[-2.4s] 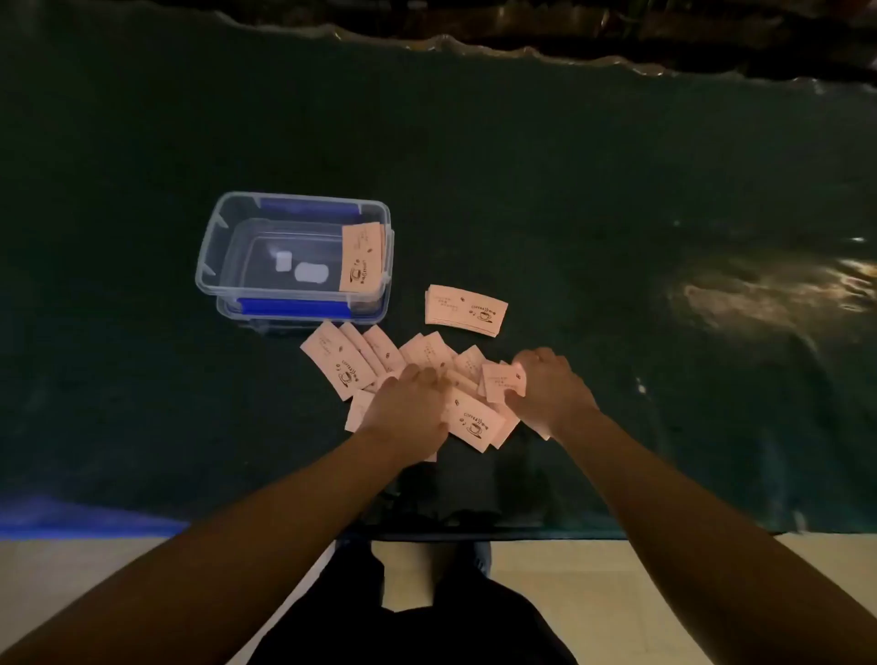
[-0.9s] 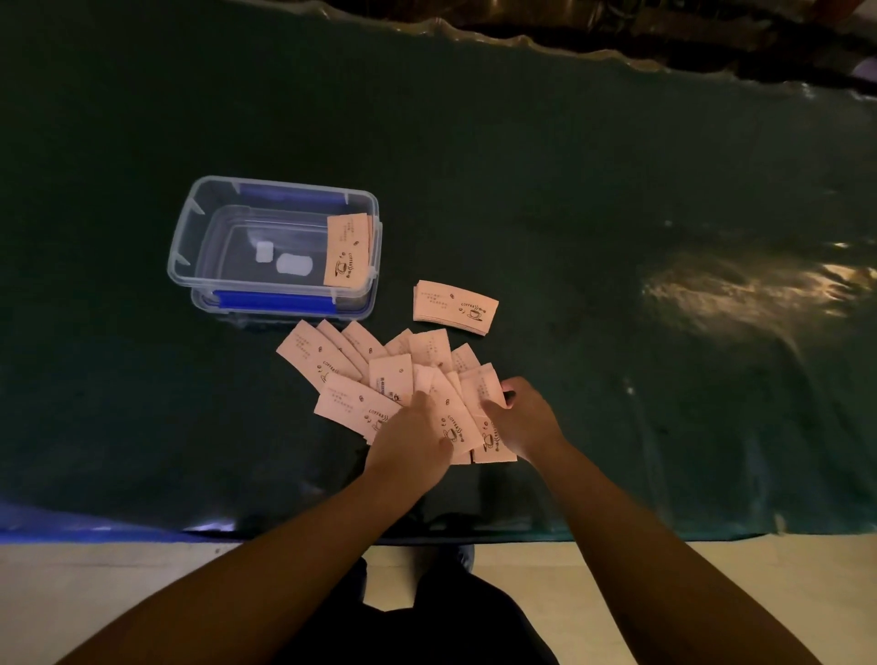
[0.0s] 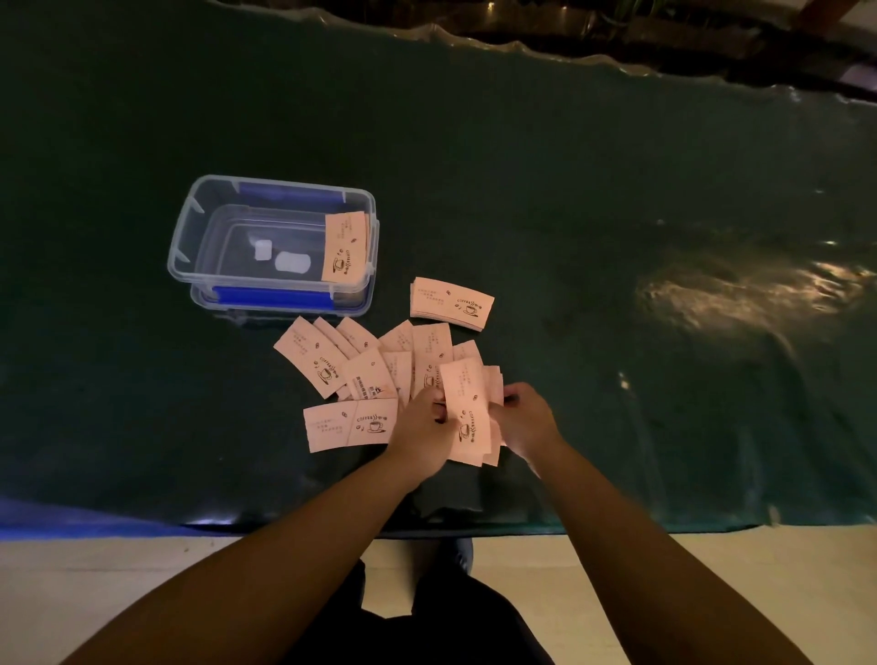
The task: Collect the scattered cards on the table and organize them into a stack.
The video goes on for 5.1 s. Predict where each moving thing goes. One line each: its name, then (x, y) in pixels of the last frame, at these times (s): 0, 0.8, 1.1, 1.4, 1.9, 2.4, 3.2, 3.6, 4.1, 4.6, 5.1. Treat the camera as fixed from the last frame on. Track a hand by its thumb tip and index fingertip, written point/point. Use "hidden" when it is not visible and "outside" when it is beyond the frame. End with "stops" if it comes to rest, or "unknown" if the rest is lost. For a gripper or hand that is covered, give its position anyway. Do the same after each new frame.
large bunch of pink cards: (469, 411) (473, 405) (473, 408) (474, 408) (491, 413) (492, 400) (469, 385) (428, 365) (460, 365) (393, 391) (396, 389)
left hand: (451, 417)/(443, 391) (463, 400)/(454, 383) (444, 371)/(433, 353) (433, 380)/(420, 355) (441, 394)/(423, 360) (461, 395)/(448, 388) (397, 386)/(397, 375) (349, 394)/(305, 367) (370, 442)/(332, 395) (344, 403)/(355, 347) (352, 400)/(349, 385)
right hand: (489, 400)/(494, 396) (470, 388)/(485, 388) (474, 391)/(481, 390) (479, 390)/(481, 390) (504, 397)/(502, 387) (499, 383)/(496, 380) (467, 368)/(469, 363) (427, 352)/(428, 342) (459, 351)/(463, 344) (388, 374)/(394, 362) (395, 370)/(411, 365)

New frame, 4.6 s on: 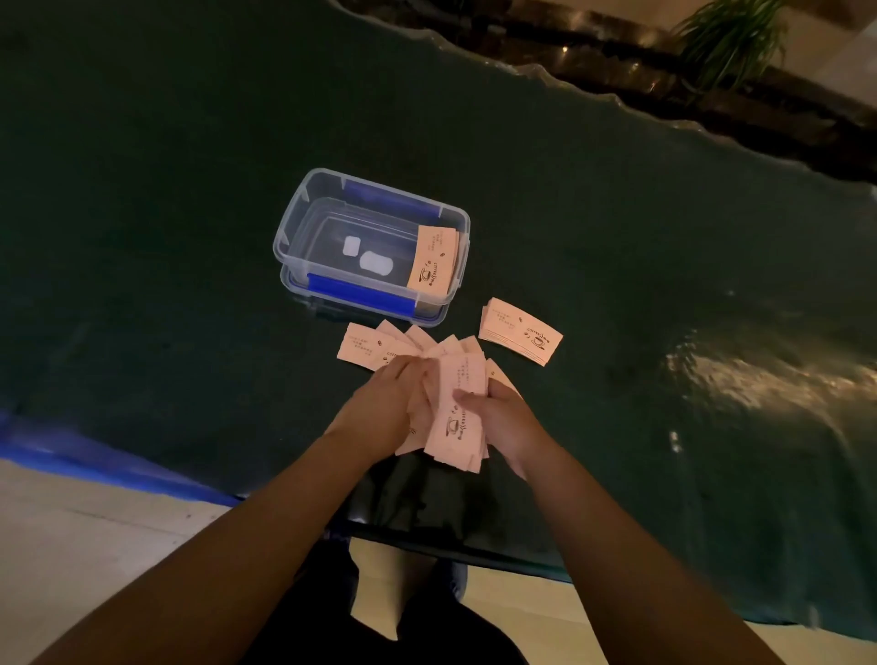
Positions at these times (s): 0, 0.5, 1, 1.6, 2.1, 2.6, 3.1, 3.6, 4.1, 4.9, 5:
large bunch of pink cards: (456, 409) (457, 408) (459, 413) (467, 404) (436, 379) (446, 380) (454, 395) (446, 414) (454, 415) (490, 413) (493, 415)
left hand: (406, 411)/(426, 358) (413, 410)/(411, 393) (419, 421)/(431, 402) (419, 401)/(421, 397) (367, 355)/(345, 338) (414, 351)/(407, 338) (418, 380)/(400, 357) (442, 407)/(419, 402) (451, 401)/(435, 397) (476, 397)/(464, 388) (478, 399)/(469, 389)
right hand: (457, 392)/(460, 380) (462, 388)/(472, 386) (465, 395)/(474, 393) (466, 389)/(476, 386) (426, 363)/(434, 348) (433, 364)/(442, 349) (448, 381)/(470, 361) (440, 402)/(459, 392) (443, 393)/(482, 374) (477, 398)/(509, 388) (480, 401)/(505, 394)

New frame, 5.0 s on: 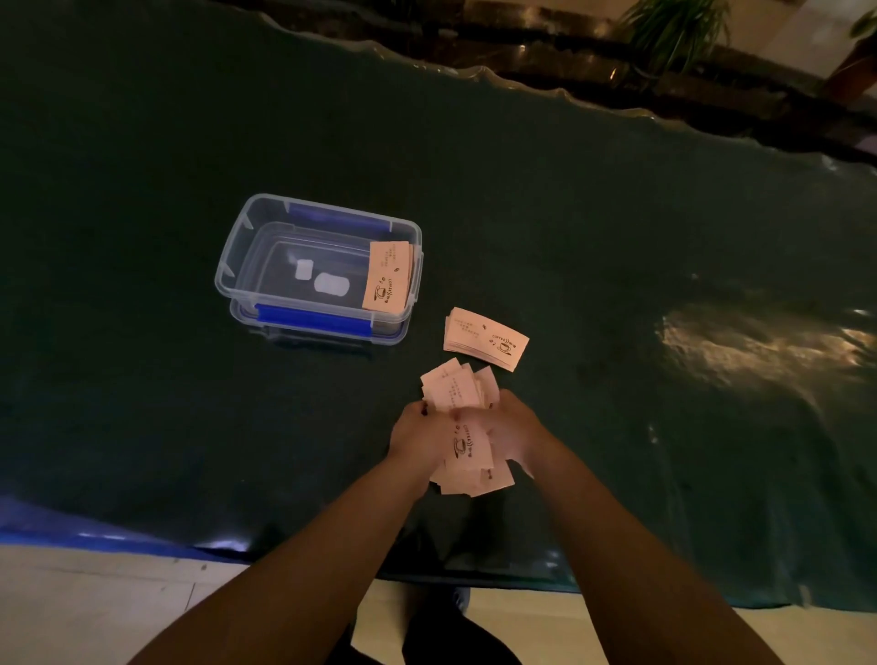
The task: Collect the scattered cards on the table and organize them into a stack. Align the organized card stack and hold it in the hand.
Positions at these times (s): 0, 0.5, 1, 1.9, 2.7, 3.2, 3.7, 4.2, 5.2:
large bunch of pink cards: (465, 428) (463, 431) (445, 426) (428, 421) (427, 419) (458, 392) (499, 333) (490, 327) (488, 363)
left hand: (447, 413)/(439, 403) (447, 418)/(411, 379) (424, 443)/(439, 377) (399, 451)/(409, 391) (398, 448)/(406, 396) (435, 417)/(427, 359) (490, 311)/(467, 314) (479, 308)/(460, 321) (494, 397)/(504, 314)
right hand: (448, 416)/(477, 404) (455, 440)/(456, 413) (435, 450)/(434, 394) (439, 467)/(465, 394) (444, 457)/(451, 404) (476, 432)/(487, 388) (519, 344)/(513, 339) (511, 326)/(504, 333) (483, 410)/(487, 342)

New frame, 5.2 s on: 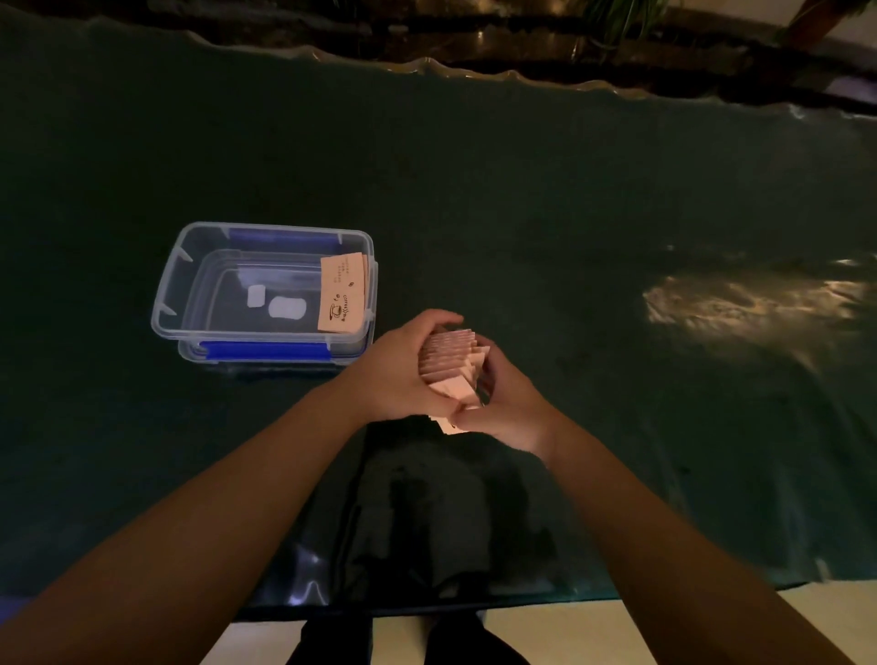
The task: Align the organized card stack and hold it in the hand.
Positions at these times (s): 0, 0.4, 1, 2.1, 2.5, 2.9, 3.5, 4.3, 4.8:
large bunch of pink cards: (454, 374) (438, 389) (439, 390) (438, 391) (431, 383) (437, 385) (428, 384) (462, 382) (459, 390)
left hand: (461, 412)/(464, 321) (455, 439)/(429, 346) (461, 426)/(433, 351) (460, 424)/(443, 370) (459, 432)/(427, 349) (460, 424)/(437, 356) (452, 424)/(434, 352) (439, 428)/(429, 348) (448, 427)/(424, 339)
right hand: (455, 426)/(453, 351) (441, 450)/(452, 366) (433, 432)/(449, 364) (433, 384)/(450, 355) (428, 384)/(445, 335) (420, 377)/(439, 348) (412, 407)/(436, 346) (481, 438)/(493, 358) (471, 427)/(500, 358)

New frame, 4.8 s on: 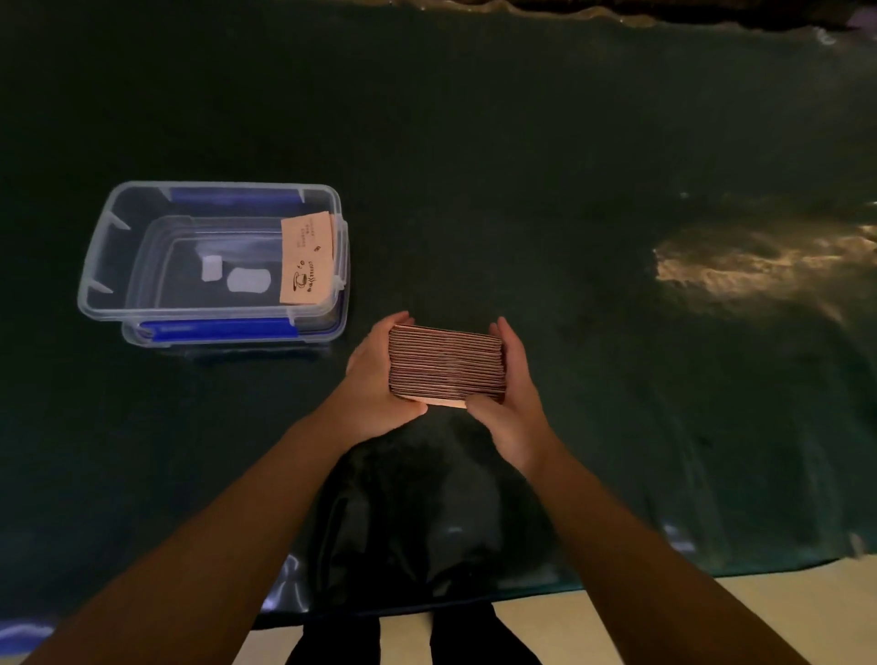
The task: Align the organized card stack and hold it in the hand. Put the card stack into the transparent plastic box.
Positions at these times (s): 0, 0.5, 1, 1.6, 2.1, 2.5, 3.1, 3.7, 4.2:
large bunch of pink cards: (447, 365) (441, 362) (445, 366) (443, 368) (442, 371) (455, 364) (381, 299) (181, 188) (212, 230)
left hand: (436, 407)/(406, 309) (432, 410)/(412, 317) (400, 334)/(411, 315) (382, 326)/(418, 325) (362, 326)/(410, 334) (402, 320)/(419, 317) (385, 306)/(377, 279) (141, 164)/(193, 182) (207, 209)/(221, 214)
right hand: (461, 406)/(493, 327) (490, 339)/(489, 327) (492, 338)/(487, 327) (492, 348)/(482, 329) (437, 420)/(468, 339) (454, 415)/(480, 335) (369, 338)/(408, 277) (157, 168)/(206, 177) (212, 208)/(223, 208)

